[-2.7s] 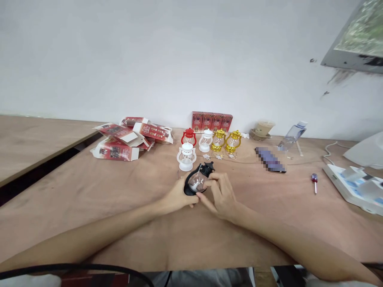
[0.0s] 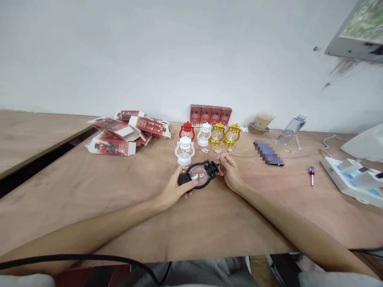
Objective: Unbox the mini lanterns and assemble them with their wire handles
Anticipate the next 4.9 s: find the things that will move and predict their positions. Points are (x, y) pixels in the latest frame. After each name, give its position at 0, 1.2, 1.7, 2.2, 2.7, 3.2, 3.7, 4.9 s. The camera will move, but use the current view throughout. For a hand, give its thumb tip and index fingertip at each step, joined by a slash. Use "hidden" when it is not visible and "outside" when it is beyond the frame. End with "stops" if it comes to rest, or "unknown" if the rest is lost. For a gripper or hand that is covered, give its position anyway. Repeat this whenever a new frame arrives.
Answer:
black mini lantern: (199, 175) (186, 178) (187, 178) (187, 179) (187, 179) (188, 179) (189, 179) (188, 174)
thin wire handle: (218, 163) (203, 173) stops
small white battery cover: hidden (183, 188) (191, 184) (194, 184) (196, 184) (198, 184) (201, 184) (197, 176)
left hand: (200, 182)/(192, 175) (188, 186)/(186, 174) (188, 183)/(192, 172) (194, 183)/(201, 175) (191, 182)/(201, 176) (193, 183)/(198, 172) (192, 182)/(198, 173) (190, 178)/(194, 167)
right hand: (220, 156)/(218, 162) (208, 171)/(207, 173) (205, 176)/(202, 175) (200, 188)/(201, 185) (201, 186)/(202, 186) (202, 183)/(202, 181) (205, 181)/(203, 183) (207, 171)/(203, 172)

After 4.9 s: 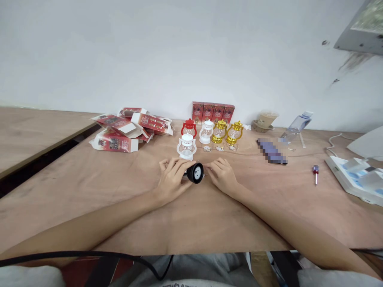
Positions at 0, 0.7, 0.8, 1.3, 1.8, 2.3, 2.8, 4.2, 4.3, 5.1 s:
black mini lantern: (189, 171) (189, 173) (190, 173) (189, 174) (190, 176) (192, 178) (191, 182) (190, 177) stops
small white battery cover: (198, 173) (200, 177) (199, 177) (198, 177) (200, 180) (201, 181) (199, 185) (208, 164) (207, 166) hidden
left hand: (192, 175)/(195, 163) (193, 176)/(195, 167) (193, 176)/(194, 168) (195, 177)/(193, 169) (198, 181)/(195, 171) (197, 182)/(196, 172) (198, 185)/(197, 173) (195, 179)/(196, 169) stops
right hand: (208, 168)/(205, 169) (203, 179)/(202, 183) (202, 179)/(202, 183) (202, 179)/(202, 181) (201, 184)/(201, 176) (201, 183)/(200, 175) (200, 189)/(197, 177) (210, 165)/(207, 164) (209, 164)/(207, 164) (206, 176)/(205, 178)

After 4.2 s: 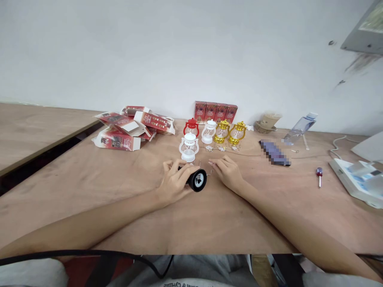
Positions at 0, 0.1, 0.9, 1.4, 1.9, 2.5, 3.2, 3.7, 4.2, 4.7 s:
left hand: (197, 179)/(198, 169) (198, 179)/(199, 169) (199, 180)/(199, 170) (199, 181)/(199, 170) (199, 181)/(199, 171) (198, 181)/(199, 171) (197, 180)/(200, 170) (190, 175)/(200, 156) (197, 179)/(198, 169) (194, 179)/(197, 170)
right hand: (213, 165)/(209, 164) (211, 164)/(209, 164) (208, 176)/(207, 178) (208, 178)/(206, 178) (206, 176)/(206, 178) (207, 178)/(206, 179) (209, 169)/(206, 172) (209, 164)/(208, 164) (209, 176)/(208, 176) (205, 177)/(204, 178)

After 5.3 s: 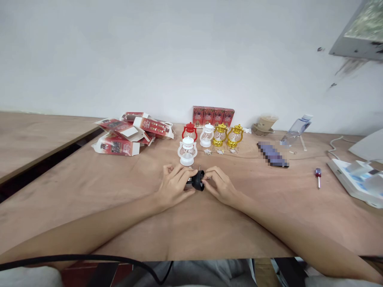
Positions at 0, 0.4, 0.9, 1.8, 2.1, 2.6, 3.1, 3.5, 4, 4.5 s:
black mini lantern: (190, 179) (190, 179) (191, 179) (191, 177) (191, 178) (192, 179) (191, 178) (191, 178) (189, 175) (215, 152)
left hand: (193, 183)/(195, 174) (193, 182)/(195, 175) (195, 183)/(195, 175) (192, 182)/(195, 171) (193, 182)/(195, 172) (193, 182)/(196, 174) (193, 180)/(197, 174) (192, 181)/(195, 173) (188, 177)/(195, 169) (213, 146)/(219, 147)
right hand: (205, 181)/(203, 181) (205, 181)/(203, 182) (205, 181)/(202, 181) (205, 178)/(202, 177) (205, 180)/(202, 179) (205, 182)/(201, 181) (204, 179)/(202, 181) (204, 178)/(204, 180) (208, 172)/(208, 173) (208, 176)/(210, 173)

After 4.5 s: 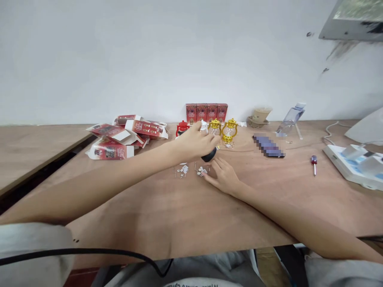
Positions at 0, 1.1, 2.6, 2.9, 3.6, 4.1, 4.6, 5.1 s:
red printed lantern box: (191, 113) (191, 113) hidden (271, 51) (234, 156) (234, 159) (190, 177) (184, 178)
left hand: (205, 143)/(212, 144) (220, 200)/(226, 196) (218, 209)/(217, 180) (208, 201)/(215, 177) (186, 171)/(193, 152) (185, 172)/(192, 152) (181, 187)/(172, 157) (175, 178)/(169, 157)

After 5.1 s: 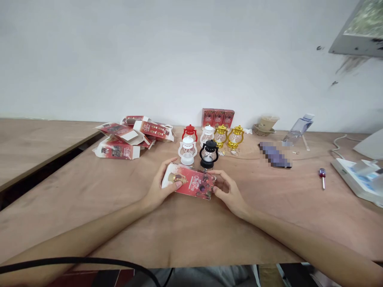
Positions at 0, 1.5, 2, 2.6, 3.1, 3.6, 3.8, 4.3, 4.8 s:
red printed lantern box: (190, 182) (186, 183) (188, 189) (190, 189) (186, 176) (189, 190) (190, 196) (192, 211) (190, 204)
bronze mini lantern: hidden hidden hidden hidden (222, 170) (253, 156) (243, 154) (233, 157) (234, 156)
left hand: (182, 181)/(176, 159) (175, 190)/(166, 162) (177, 202)/(167, 170) (179, 204)/(168, 169) (173, 185)/(162, 158) unknown
right hand: (210, 187)/(209, 175) (214, 183)/(209, 183) (210, 193)/(205, 189) (220, 179)/(216, 182) (232, 166)/(233, 170) (269, 136)/(270, 141) (253, 139)/(257, 140) (239, 143)/(244, 139) (201, 224)/(201, 179)

